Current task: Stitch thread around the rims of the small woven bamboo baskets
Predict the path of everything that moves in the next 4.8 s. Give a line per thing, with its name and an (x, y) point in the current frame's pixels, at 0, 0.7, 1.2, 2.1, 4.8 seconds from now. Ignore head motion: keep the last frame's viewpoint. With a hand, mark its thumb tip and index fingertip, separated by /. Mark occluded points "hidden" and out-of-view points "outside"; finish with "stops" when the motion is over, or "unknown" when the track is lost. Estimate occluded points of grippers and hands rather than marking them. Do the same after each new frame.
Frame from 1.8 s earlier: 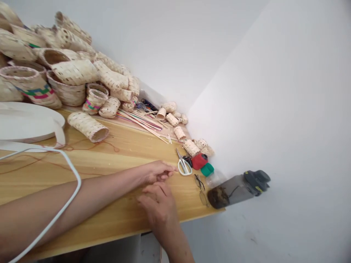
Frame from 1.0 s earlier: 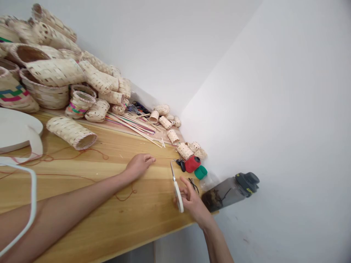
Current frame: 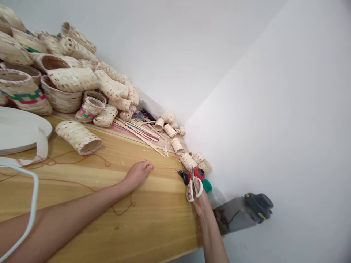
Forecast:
white-handled scissors: (194, 185) (193, 182) (179, 184) (173, 173) (173, 173)
length of red thread: (127, 207) (126, 206) (125, 207) (91, 195) (87, 222)
left hand: (152, 166)/(152, 172) (150, 165)/(150, 172) (151, 165)/(152, 170) (142, 195)/(139, 203) unknown
right hand: (196, 178)/(192, 182) (193, 177)/(192, 179) (179, 185)/(181, 180) (178, 167)/(178, 168) (202, 209)/(200, 211)

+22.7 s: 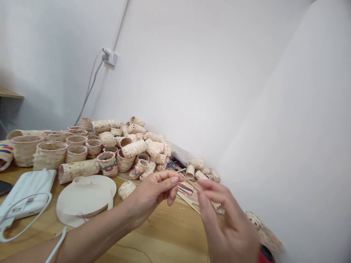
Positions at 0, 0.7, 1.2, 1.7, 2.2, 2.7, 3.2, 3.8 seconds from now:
length of red thread: (143, 254) outside (186, 261) (186, 260) (183, 255) hidden hidden (181, 250)
sewing needle: (181, 179) (183, 185) (184, 187) (184, 187) (184, 187) (184, 187) (184, 187) (183, 184)
left hand: (179, 177)/(182, 184) (182, 183)/(184, 192) (183, 184)/(184, 194) (183, 184)/(185, 193) (183, 185)/(186, 193) (184, 185)/(186, 193) (186, 187)/(184, 197) (183, 182)/(185, 189)
right hand: (201, 192)/(196, 195) (192, 186)/(187, 191) (191, 186)/(186, 192) (192, 186)/(186, 192) (191, 186)/(186, 192) (190, 185)/(186, 187) (191, 184)/(185, 184) (193, 184)/(187, 187)

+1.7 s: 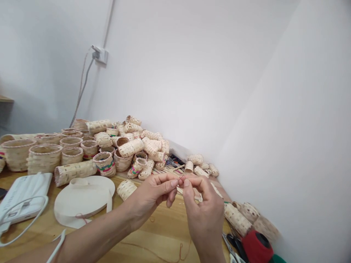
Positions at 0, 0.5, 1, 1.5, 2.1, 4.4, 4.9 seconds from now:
length of red thread: (183, 252) (180, 248) hidden hidden (177, 243) (141, 215) (172, 212)
sewing needle: (180, 182) (180, 182) (181, 182) (180, 182) (179, 179) (168, 163) (172, 167)
left hand: (179, 180)/(181, 188) (180, 180)/(182, 188) (180, 180)/(183, 188) (182, 182)/(181, 192) (179, 177)/(181, 185) (167, 160)/(169, 166) (172, 165)/(173, 175)
right hand: (188, 180)/(182, 187) (187, 181)/(183, 187) (186, 180)/(182, 183) (187, 179)/(181, 180) (189, 179)/(183, 182) (186, 171)/(181, 174) (179, 166)/(175, 168)

